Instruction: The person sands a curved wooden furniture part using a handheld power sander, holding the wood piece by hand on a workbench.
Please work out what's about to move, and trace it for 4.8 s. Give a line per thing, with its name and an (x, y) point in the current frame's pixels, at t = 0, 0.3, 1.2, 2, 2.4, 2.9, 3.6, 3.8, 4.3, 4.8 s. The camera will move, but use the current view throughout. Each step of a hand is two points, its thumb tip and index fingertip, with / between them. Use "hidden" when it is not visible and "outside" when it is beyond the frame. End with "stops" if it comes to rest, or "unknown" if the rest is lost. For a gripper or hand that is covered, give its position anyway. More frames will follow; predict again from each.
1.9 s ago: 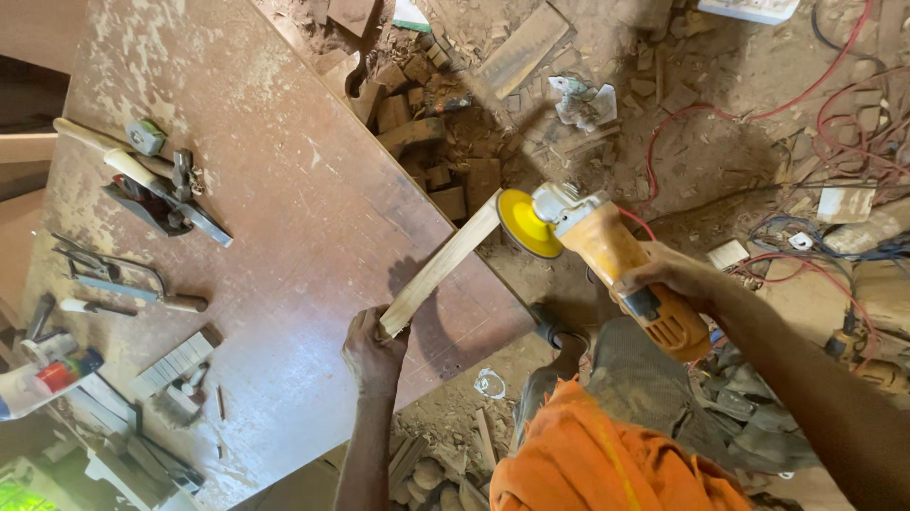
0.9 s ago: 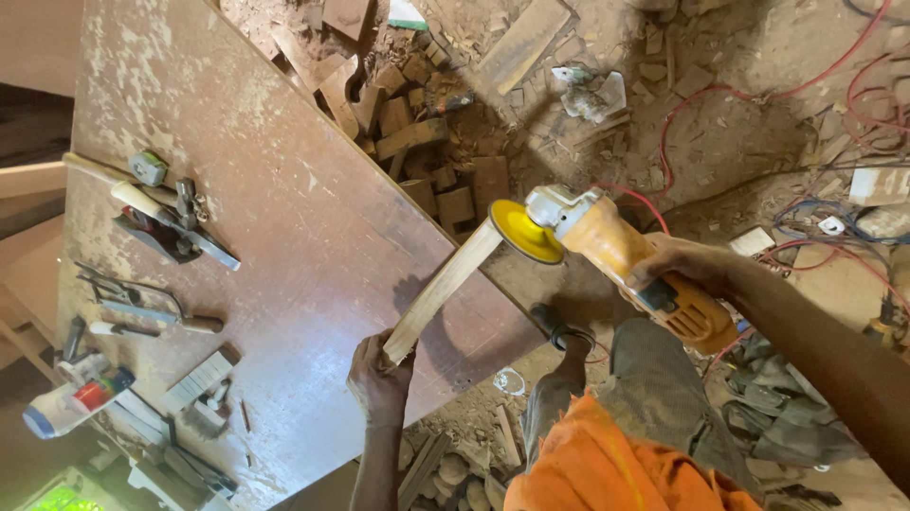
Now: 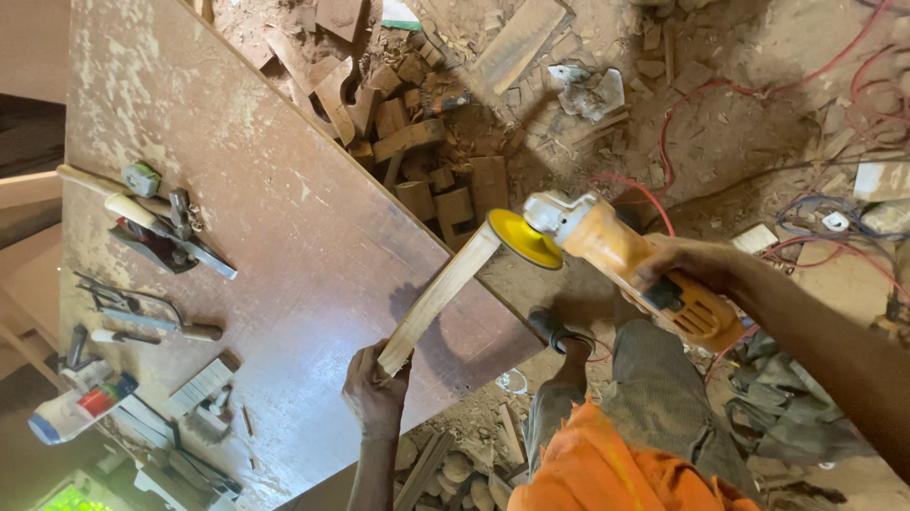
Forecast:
orange power sander with yellow disc: (621, 258) (645, 285) (632, 291) (587, 263) (616, 230) (576, 292) (600, 255) (614, 239) (603, 271) (609, 250)
right hand: (643, 283)/(624, 285) (667, 308)/(646, 310) (644, 341)/(635, 315) (593, 311)/(602, 253) (621, 268)/(617, 230) (588, 339)/(591, 274) (610, 303)/(616, 249) (623, 284)/(615, 244) (609, 322)/(604, 263) (616, 294)/(615, 247)

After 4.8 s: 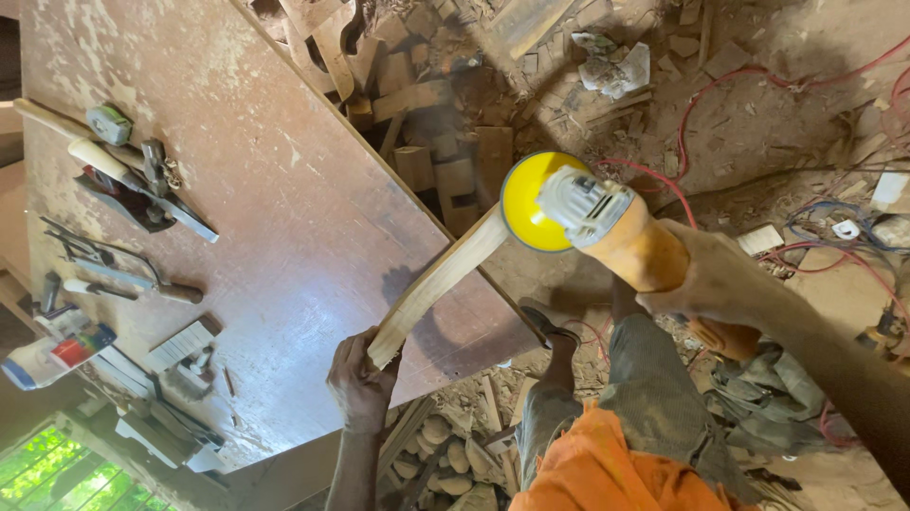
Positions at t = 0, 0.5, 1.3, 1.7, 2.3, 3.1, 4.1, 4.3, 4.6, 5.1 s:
curved wooden furniture part: (438, 277) (432, 282) (431, 282) (428, 278) (425, 282) (425, 285) (429, 282) (428, 287) (449, 273) (481, 275)
orange power sander with yellow disc: (637, 251) (639, 254) (641, 229) (646, 255) (638, 239) (638, 235) (639, 245) (637, 258) (677, 318) (735, 389)
left hand: (397, 347)/(376, 330) (394, 345)/(372, 334) (391, 342)/(367, 334) (388, 340)/(363, 329) (387, 345)/(362, 334) (387, 345)/(361, 337) (390, 347)/(364, 337) (391, 346)/(364, 338) (396, 328)/(380, 316) (437, 322)/(402, 286)
right hand: (639, 303)/(643, 248) (651, 306)/(637, 255) (649, 271)/(641, 242) (655, 301)/(644, 266) (647, 276)/(628, 245) (653, 270)/(632, 245) (656, 275)/(636, 269) (651, 282)/(638, 279) (699, 339)/(688, 342) (723, 414)/(697, 401)

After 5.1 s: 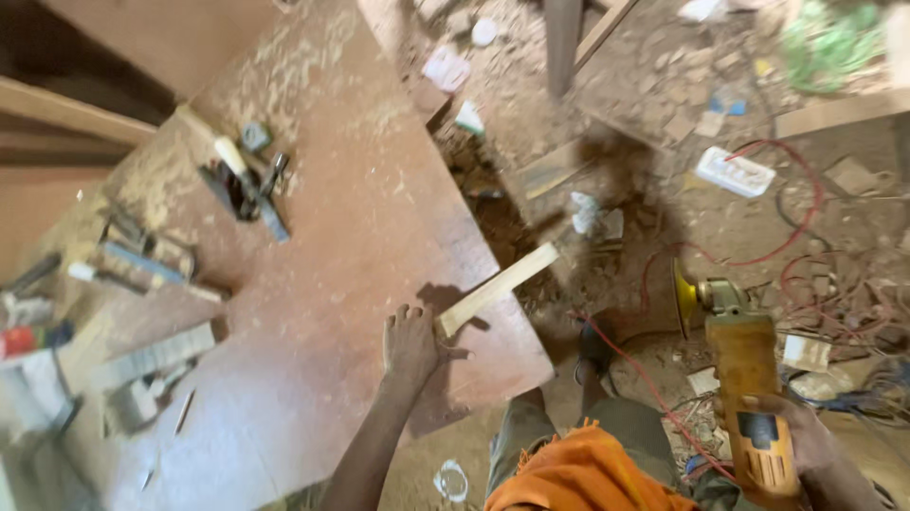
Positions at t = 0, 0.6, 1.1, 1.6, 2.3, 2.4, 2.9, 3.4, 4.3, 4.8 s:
curved wooden furniture part: (498, 287) (462, 273) (446, 310) (465, 313) (455, 321) (455, 323) (451, 320) (430, 338) (423, 360) (431, 342)
orange power sander with yellow disc: (744, 369) (803, 386) (775, 341) (661, 299) (566, 301) (558, 302) (587, 280) (630, 284) (567, 297) (605, 258)
left hand: (462, 334)/(428, 304) (493, 247)/(471, 195) (433, 300)/(363, 296) (437, 345)/(418, 340) (442, 355)/(421, 349) (442, 355)/(422, 349) (431, 357)/(413, 358) (420, 397)/(395, 397) (422, 399)/(397, 393) (424, 395)/(398, 387)
right hand: (740, 393)/(715, 391) (790, 425)/(752, 410) (784, 381)/(750, 353) (658, 343)/(655, 315) (574, 344)/(569, 299) (565, 346)/(562, 294) (590, 327)/(593, 274) (629, 329)/(624, 280) (584, 356)/(589, 289) (610, 304)/(612, 267)

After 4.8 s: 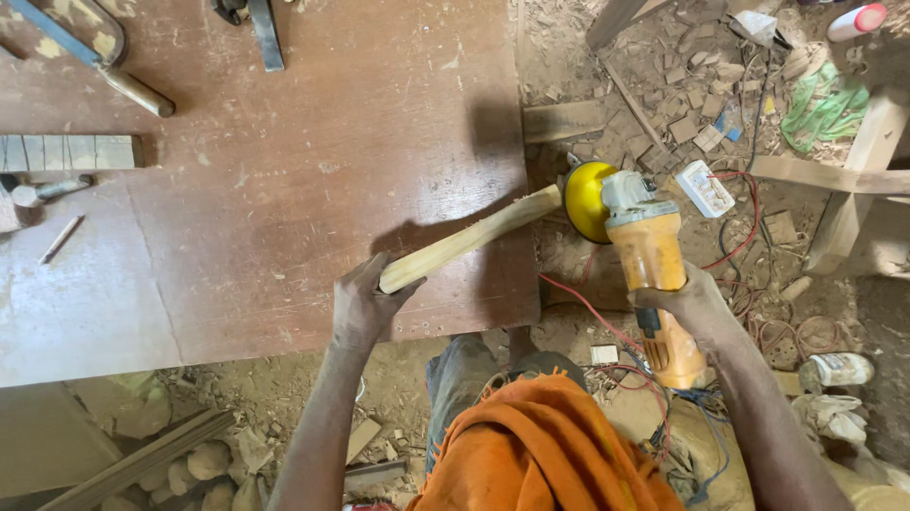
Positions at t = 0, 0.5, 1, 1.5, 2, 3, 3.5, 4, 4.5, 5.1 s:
curved wooden furniture part: (471, 237) (462, 243) (461, 242) (459, 246) (472, 238) (443, 258) (447, 254) (463, 270) (497, 209) (513, 215)
orange power sander with yellow disc: (651, 264) (622, 294) (652, 291) (629, 313) (652, 301) (680, 340) (684, 353) (666, 376) (671, 416) (650, 369)
left hand: (421, 279)/(402, 256) (420, 279)/(397, 262) (407, 279)/(387, 257) (406, 280)/(388, 259) (412, 277)/(396, 254) (441, 280)/(435, 252) (435, 285)/(454, 258) (476, 280)/(518, 229) (451, 199)/(429, 171) (461, 253)/(442, 234)
right hand: (634, 298)/(642, 276) (611, 336)/(620, 306) (640, 325)/(638, 298) (617, 354)/(624, 311) (632, 333)/(631, 319) (654, 373)/(661, 350) (655, 381)/(664, 360) (634, 401)/(648, 380) (636, 433)/(644, 421) (616, 397)/(630, 380)

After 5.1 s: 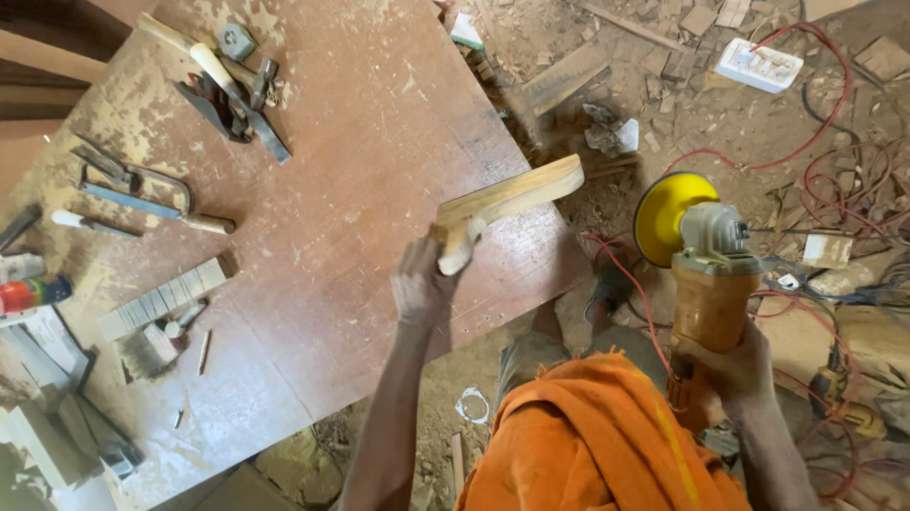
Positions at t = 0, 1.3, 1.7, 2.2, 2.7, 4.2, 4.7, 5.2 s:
curved wooden furniture part: (500, 202) (484, 238) (444, 249) (444, 263) stops
orange power sander with yellow disc: (710, 307) (667, 289) (590, 271) (616, 267) (569, 271) (531, 253) (532, 259) (523, 257)
left hand: (465, 253)/(442, 242) (462, 269)/(447, 242) (432, 275)/(414, 259) (402, 318)/(377, 302) (430, 303)/(407, 306) (434, 299)/(412, 301) stops
right hand: (680, 347)/(694, 325) (646, 330)/(663, 302) (577, 312)/(594, 266) (590, 305)/(606, 264) (560, 314)/(579, 277) (535, 300)/(556, 251) (534, 307)/(555, 258) (528, 305)/(550, 258)

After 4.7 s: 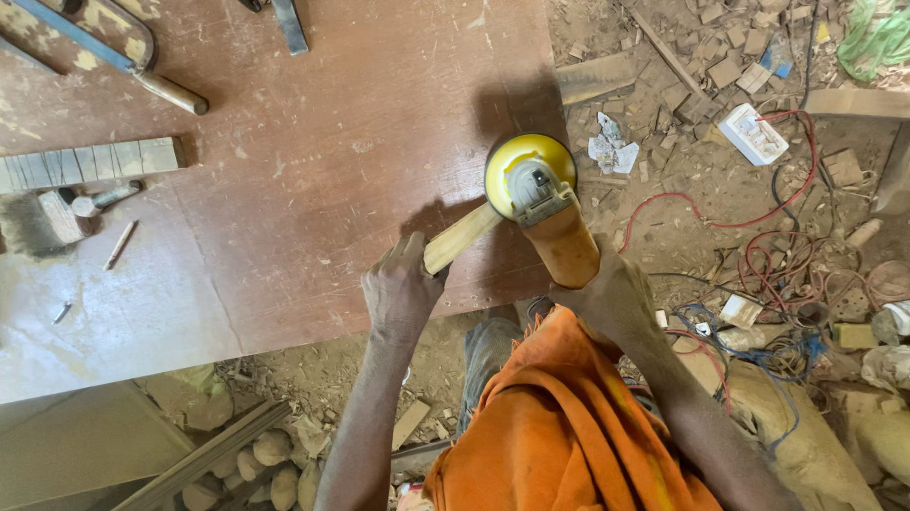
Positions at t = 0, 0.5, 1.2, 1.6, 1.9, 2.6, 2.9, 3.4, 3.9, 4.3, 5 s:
right hand: (553, 292)/(586, 249) (554, 290)/(586, 248) (557, 295)/(590, 252) (547, 298)/(577, 250) (553, 297)/(585, 248) (555, 300)/(588, 249) (551, 303)/(584, 250) (551, 304)/(585, 250) (561, 291)/(604, 251) (552, 296)/(592, 255) (547, 304)/(588, 253)

